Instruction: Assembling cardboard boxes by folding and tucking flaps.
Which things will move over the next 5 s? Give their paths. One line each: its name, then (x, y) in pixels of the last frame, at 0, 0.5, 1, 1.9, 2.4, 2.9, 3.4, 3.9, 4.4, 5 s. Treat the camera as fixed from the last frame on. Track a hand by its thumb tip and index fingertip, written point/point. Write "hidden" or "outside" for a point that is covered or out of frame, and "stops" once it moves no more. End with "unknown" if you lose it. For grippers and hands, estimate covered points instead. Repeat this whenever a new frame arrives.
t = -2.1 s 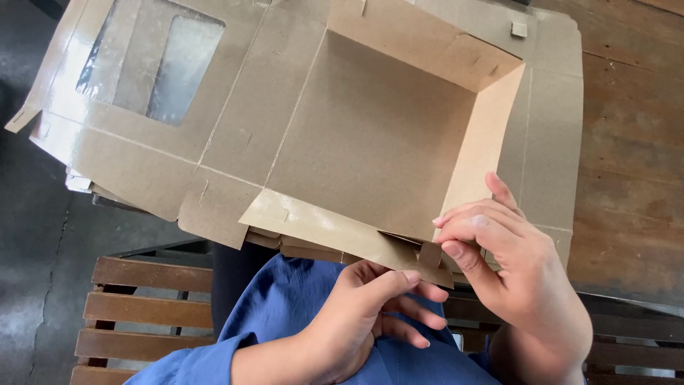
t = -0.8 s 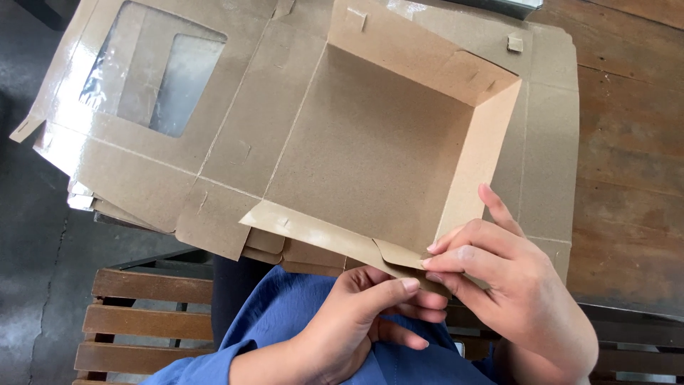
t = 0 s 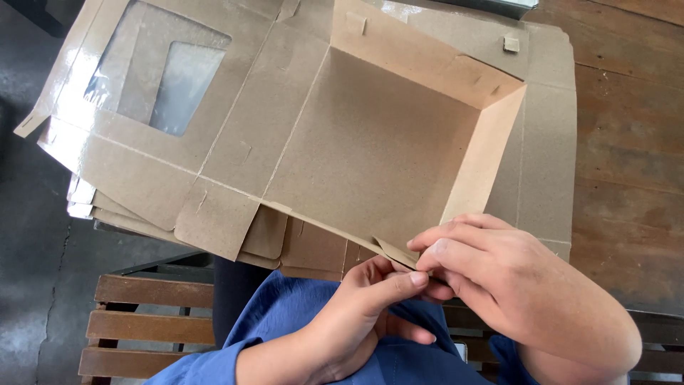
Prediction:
brown cardboard box with window lid: (303, 133) (305, 131) (303, 134) (346, 147) (352, 147) (348, 155) (343, 151) (341, 149) (339, 148) (338, 157)
left hand: (428, 277)/(444, 278) (423, 279)/(433, 295) (319, 269)/(323, 247) (287, 279)/(291, 246) (281, 211)/(276, 220) (373, 250)/(362, 251) (379, 256)/(382, 264) (369, 263)/(388, 251) (383, 249)/(391, 247) (365, 254)/(360, 253)
right hand: (447, 264)/(427, 281) (430, 286)/(422, 278) (422, 259)/(423, 258) (397, 236)/(378, 232) (413, 262)/(391, 264) (393, 259)/(376, 266) (389, 272)/(382, 281) (393, 272)/(385, 294) (396, 275)/(380, 290) (395, 269)/(388, 281)

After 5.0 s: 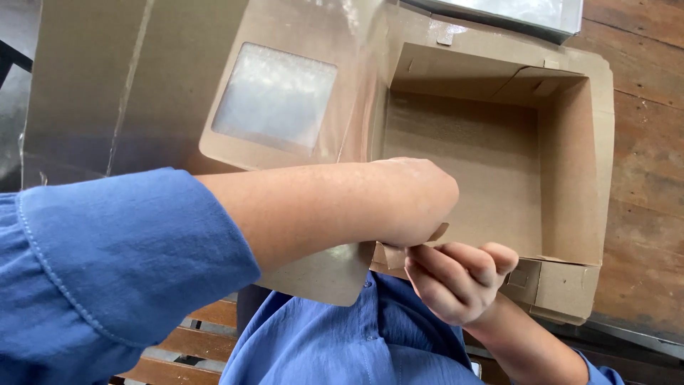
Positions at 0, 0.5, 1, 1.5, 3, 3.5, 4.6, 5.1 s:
brown cardboard box with window lid: (376, 148) (376, 144) (379, 142) (380, 138) (376, 140) (375, 143) (359, 145) (360, 156)
left hand: (392, 240)/(388, 239) (397, 238)/(395, 236) (394, 240)/(390, 243) (388, 232)/(395, 233) (393, 230)/(398, 236) (396, 232)/(396, 238) (394, 250)/(388, 257) (408, 256)/(401, 254)
right hand: (421, 252)/(413, 265) (413, 247)/(415, 265) (423, 242)/(416, 261) (423, 247)/(414, 262) (427, 256)/(414, 271) (416, 247)/(415, 262) (415, 244)/(415, 260) (416, 247)/(433, 248)

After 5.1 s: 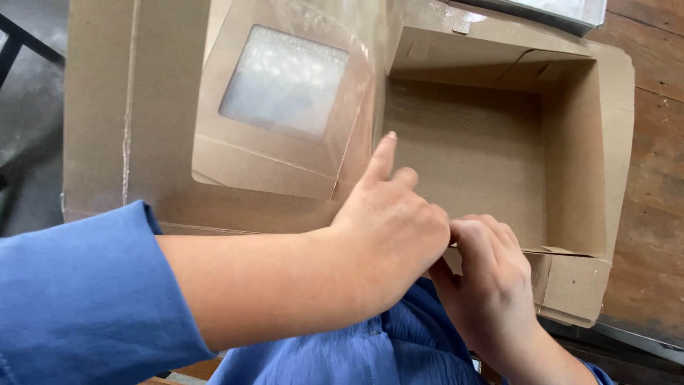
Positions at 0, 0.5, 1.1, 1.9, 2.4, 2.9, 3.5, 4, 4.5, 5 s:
brown cardboard box with window lid: (374, 144) (379, 137) (418, 141) (377, 106) (378, 119) (398, 127) (373, 120) (329, 121) (349, 106) (354, 106)
left hand: (420, 249)/(412, 246) (398, 251)/(377, 265) (366, 249)/(364, 256) (285, 147)/(285, 143) (292, 82)/(285, 102) (364, 60)/(345, 75) (438, 201)/(425, 198) (402, 172)/(399, 170) (451, 141)/(437, 140) (464, 130)/(455, 140)
right hand: (427, 239)/(445, 241) (427, 239)/(436, 259) (512, 134)/(516, 73) unknown

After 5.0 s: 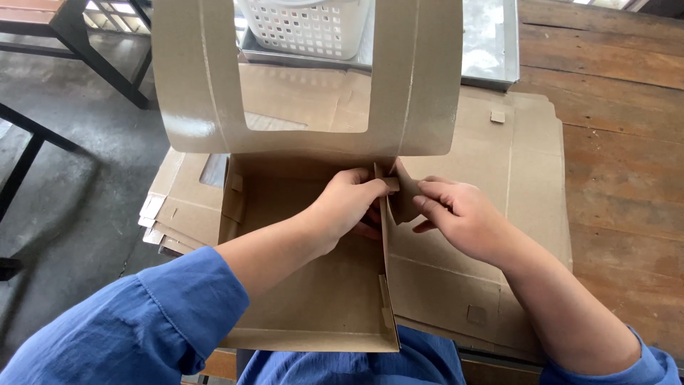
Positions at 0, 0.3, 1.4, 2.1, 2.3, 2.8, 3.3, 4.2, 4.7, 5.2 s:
brown cardboard box with window lid: (308, 176) (310, 177) (319, 180) (327, 185) (347, 189) (360, 187) (323, 194) (314, 191) (314, 178) (312, 166)
left hand: (395, 187)/(396, 194) (403, 192)/(398, 196) (424, 243)/(416, 202) (241, 234)/(234, 182) (289, 272)/(256, 207) (308, 313)/(293, 279) (240, 270)/(242, 258) (390, 165)/(381, 195) (380, 123)/(388, 168) (397, 135)/(387, 178)
right hand: (416, 195)/(398, 196) (425, 175)/(414, 166) (393, 125)/(374, 125) (413, 143)/(401, 131) (422, 144)/(414, 134) (436, 138)/(436, 128) (440, 142)/(426, 140) (409, 171)/(397, 145) (378, 158)/(385, 136) (390, 203)/(393, 121)

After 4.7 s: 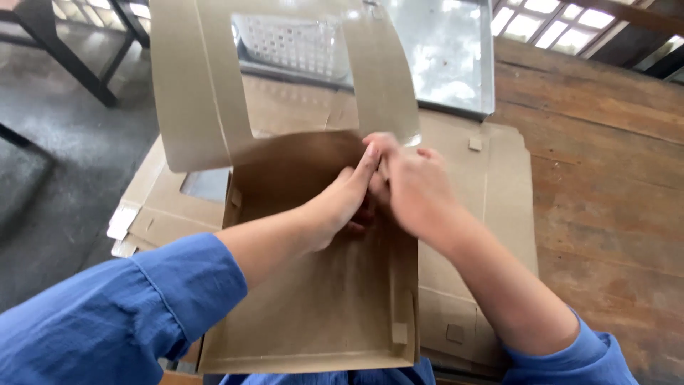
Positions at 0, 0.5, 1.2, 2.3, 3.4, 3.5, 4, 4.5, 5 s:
brown cardboard box with window lid: (305, 192) (304, 181) (306, 195) (306, 205) (317, 200) (318, 200) (321, 201) (322, 201) (315, 201)
left hand: (376, 144)/(377, 186) (390, 155)/(376, 196) (365, 166)/(358, 182) (370, 201)/(363, 211) (426, 233)/(391, 209) (426, 234)/(393, 215) (434, 237)/(399, 221) (440, 233)/(402, 214) (428, 233)/(395, 217)
right hand: (369, 177)/(376, 155) (380, 221)/(385, 141) (405, 214)/(402, 147) (408, 196)/(428, 212) (403, 200)/(409, 213) (404, 203)/(408, 213) (406, 205)/(402, 204) (406, 202)/(402, 207) (402, 199)/(400, 206)

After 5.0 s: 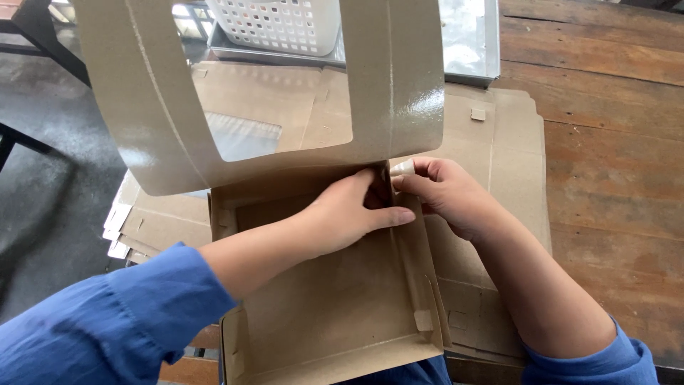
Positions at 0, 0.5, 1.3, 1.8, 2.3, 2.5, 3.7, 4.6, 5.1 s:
brown cardboard box with window lid: (299, 187) (297, 188) (296, 190) (293, 193) (284, 196) (283, 195) (297, 194) (313, 188) (341, 190)
left hand: (417, 215)/(386, 199) (414, 214)/(386, 201) (421, 218)/(387, 202) (411, 213)/(381, 198) (374, 189)/(374, 194) (378, 192)/(375, 190) (382, 184)/(382, 191) (346, 237)/(319, 258) (143, 192)/(135, 158)
right hand: (393, 179)/(393, 186) (395, 181)/(392, 185) (392, 188)/(388, 189) (390, 180)/(391, 184) (372, 194)/(377, 196) (377, 189)/(380, 193) (371, 184)/(389, 192) (409, 179)/(416, 188) (421, 183)/(441, 194)

